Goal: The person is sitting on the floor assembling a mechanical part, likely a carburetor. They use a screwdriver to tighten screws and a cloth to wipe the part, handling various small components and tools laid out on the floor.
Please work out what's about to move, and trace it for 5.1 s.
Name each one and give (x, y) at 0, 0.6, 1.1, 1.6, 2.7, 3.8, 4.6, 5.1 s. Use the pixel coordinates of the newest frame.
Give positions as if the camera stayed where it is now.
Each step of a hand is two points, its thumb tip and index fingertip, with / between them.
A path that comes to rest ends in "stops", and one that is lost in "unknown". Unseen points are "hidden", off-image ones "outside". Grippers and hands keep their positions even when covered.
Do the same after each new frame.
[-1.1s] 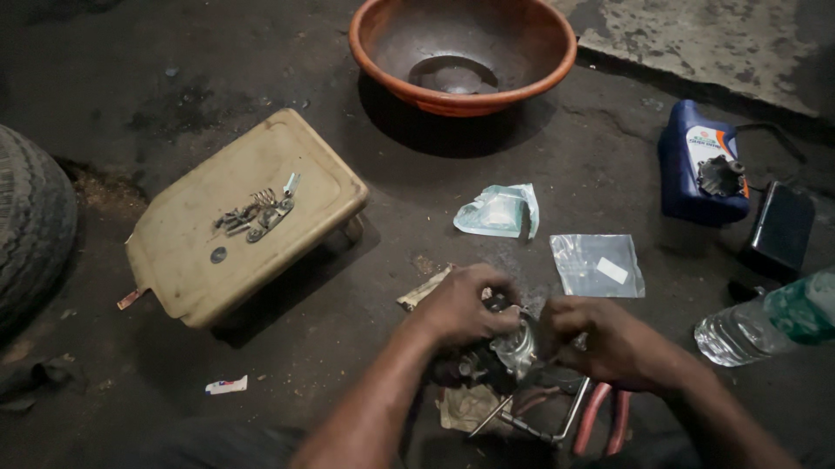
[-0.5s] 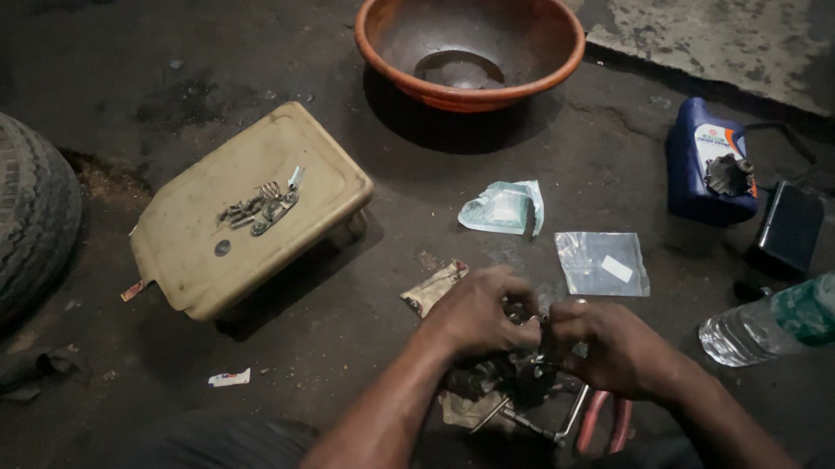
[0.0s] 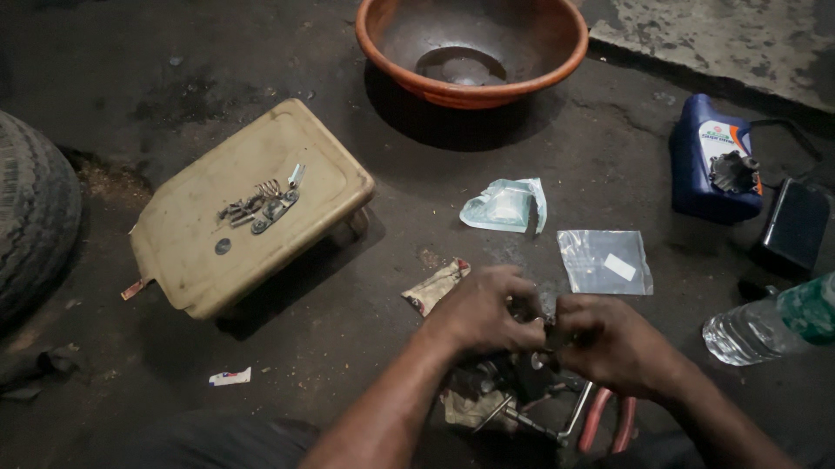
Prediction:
dark metal carburetor body: (506, 367) (493, 358) (490, 359) (496, 347) (488, 352) (504, 362) (477, 334) (488, 336)
black rubber diaphragm with metal center: (551, 334) (525, 328) (517, 332) (507, 319) (501, 323) (524, 331) (511, 324) (504, 321)
small metal coil spring: (270, 189) (270, 189) (270, 189) (270, 189) (270, 189) (270, 189) (304, 136) hidden
left hand: (541, 343)/(527, 319) (516, 314)/(512, 302) (507, 299)/(508, 283) (489, 321)/(494, 282) (470, 344)/(486, 293) (479, 352)/(492, 317) (489, 297)/(488, 293) (474, 299)/(462, 313)
right hand: (551, 356)/(556, 350) (529, 347)/(526, 334) (520, 336)/(523, 295) (503, 331)/(511, 294) (501, 309)/(502, 293) (403, 208)/(414, 189) (305, 142)/(300, 129) (551, 344)/(565, 335)

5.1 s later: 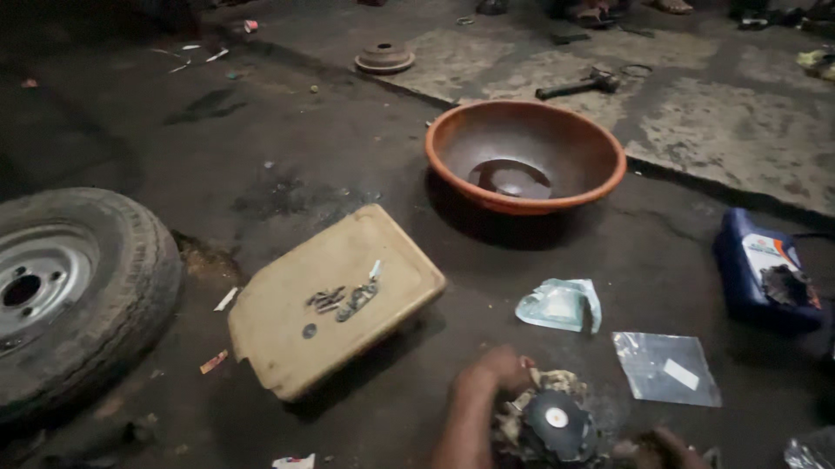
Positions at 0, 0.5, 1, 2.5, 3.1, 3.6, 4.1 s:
dark metal carburetor body: (541, 433) (528, 431) (571, 445) (581, 446) (578, 451) (573, 441) (575, 444)
black rubber diaphragm with metal center: (557, 417) (539, 416) (595, 426) (612, 424) (608, 421) (605, 424) (599, 426)
left hand: (526, 393)/(514, 406) (511, 384)/(521, 394) (573, 367)/(552, 380) (588, 441)/(596, 383) (588, 442)/(595, 388) (578, 445)/(594, 390) (568, 438)/(584, 393)
right hand: (604, 444)/(616, 434) outside/(568, 401) outside/(606, 427) (618, 436)/(607, 409) (612, 430)/(607, 396) (707, 335)/(729, 319) (765, 276)/(797, 267)

